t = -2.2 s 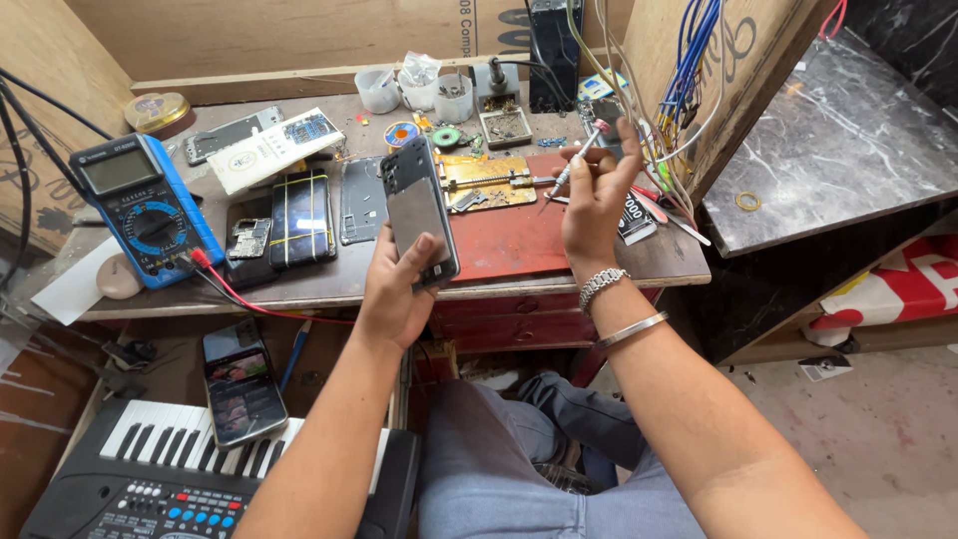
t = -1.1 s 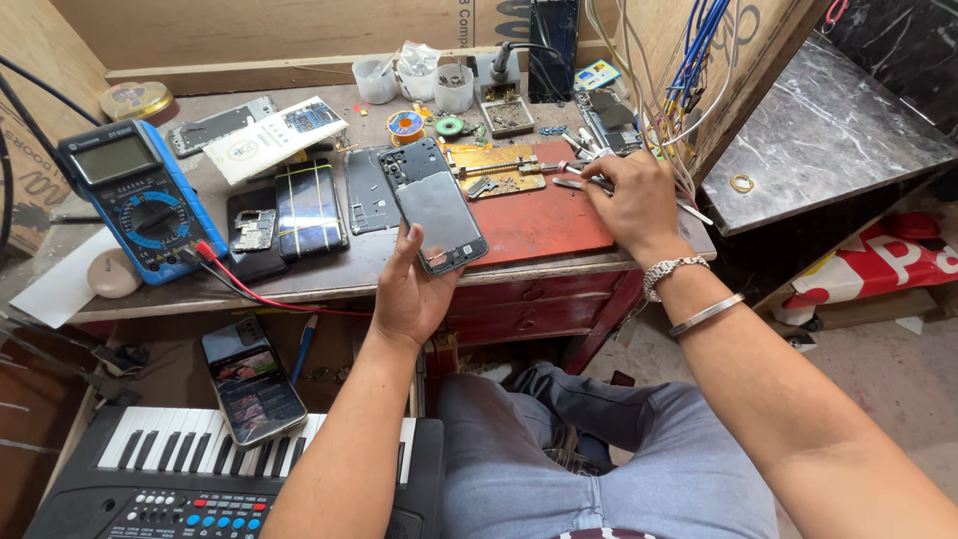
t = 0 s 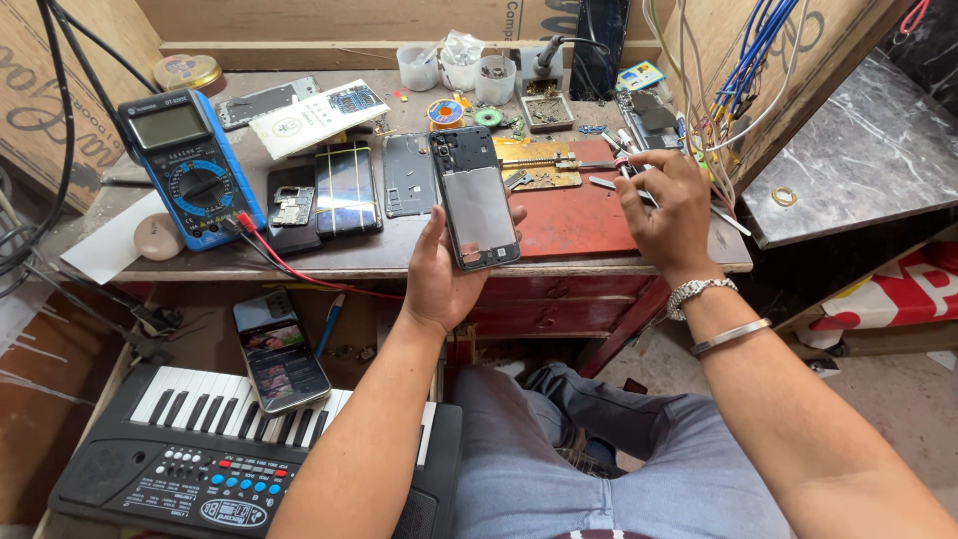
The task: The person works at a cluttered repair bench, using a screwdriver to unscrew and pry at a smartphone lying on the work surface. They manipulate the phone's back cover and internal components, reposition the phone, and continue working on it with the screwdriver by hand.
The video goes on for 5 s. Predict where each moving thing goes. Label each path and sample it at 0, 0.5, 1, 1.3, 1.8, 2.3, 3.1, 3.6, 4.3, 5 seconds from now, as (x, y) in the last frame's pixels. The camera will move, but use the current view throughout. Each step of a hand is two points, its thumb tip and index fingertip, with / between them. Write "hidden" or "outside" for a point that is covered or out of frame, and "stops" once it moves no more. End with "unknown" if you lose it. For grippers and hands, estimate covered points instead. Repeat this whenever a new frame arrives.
black smartphone with back cover removed: (474, 198) (478, 198) (481, 200) (482, 199) (485, 202) (485, 203) (510, 195) (544, 184) (551, 185) (555, 176)
left hand: (430, 205)/(487, 182) (447, 210)/(484, 186) (455, 221)/(476, 187) (454, 225)/(476, 188) (452, 225)/(485, 197) (450, 221)/(491, 202) (500, 228)/(495, 180) (513, 244)/(511, 192) (528, 236)/(521, 189) (536, 177)/(516, 127)
right hand: (617, 183)/(628, 191) (501, 263)/(514, 206) (474, 278)/(481, 210) (475, 284)/(481, 215) (473, 289)/(477, 221) (475, 290)/(477, 220) (521, 260)/(524, 202) (569, 224)/(567, 178) (568, 182)/(557, 185) (565, 174)/(560, 172)

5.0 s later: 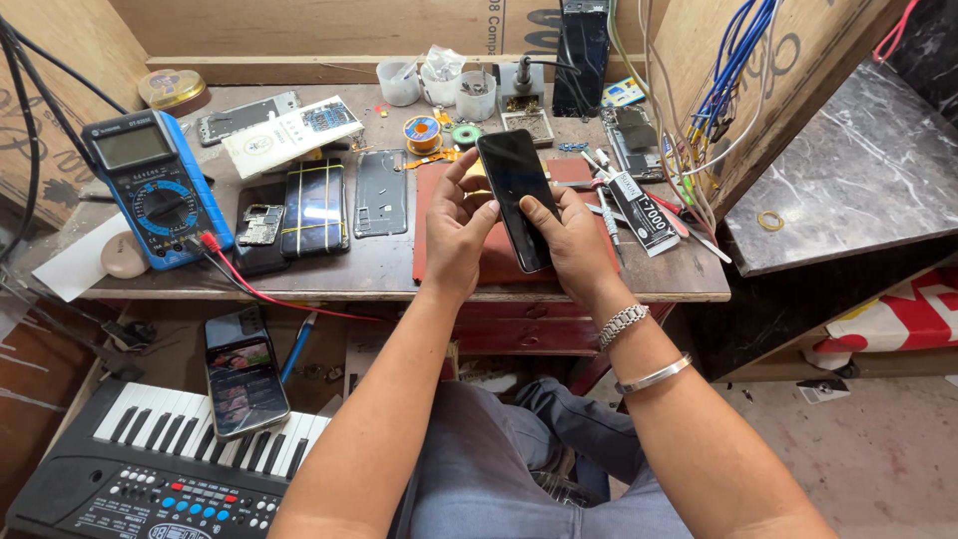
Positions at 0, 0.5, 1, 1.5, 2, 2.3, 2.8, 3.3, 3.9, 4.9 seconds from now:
black smartphone with back cover removed: (519, 201) (514, 205) (513, 206) (507, 210) (502, 213) (499, 219) (501, 221) (499, 224) (499, 216) (527, 220)
left hand: (498, 203)/(479, 150) (473, 165)/(475, 129) (467, 160)/(472, 133) (451, 158)/(463, 145) (443, 165)/(454, 155) (443, 172)/(453, 158) (448, 172)/(454, 159) (443, 183)/(436, 150) (442, 178)/(411, 152) (467, 220)/(472, 195)
right hand: (529, 199)/(528, 196) (519, 208)/(525, 200) (517, 209)/(524, 202) (513, 216)/(520, 205) (508, 226)/(513, 201) (506, 230)/(510, 202) (507, 234)/(510, 204) (506, 239)/(510, 205) (529, 217)/(542, 187) (557, 182)/(569, 171)

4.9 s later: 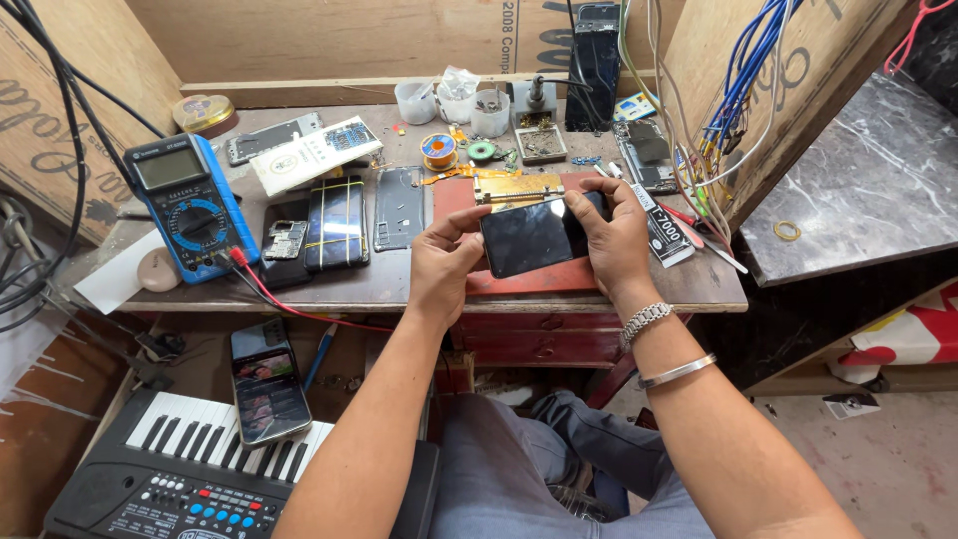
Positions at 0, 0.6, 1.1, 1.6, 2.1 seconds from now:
black smartphone with back cover removed: (542, 234) (550, 239) (549, 246) (546, 255) (553, 263)
left hand: (483, 234)/(488, 209) (482, 236)/(492, 224) (486, 240)/(494, 238) (493, 252)/(475, 227) (517, 278)/(546, 253)
right hand: (570, 196)/(583, 185) (574, 196)/(602, 180) (572, 198)/(607, 178) (562, 204)/(599, 181) (591, 198)/(603, 178)

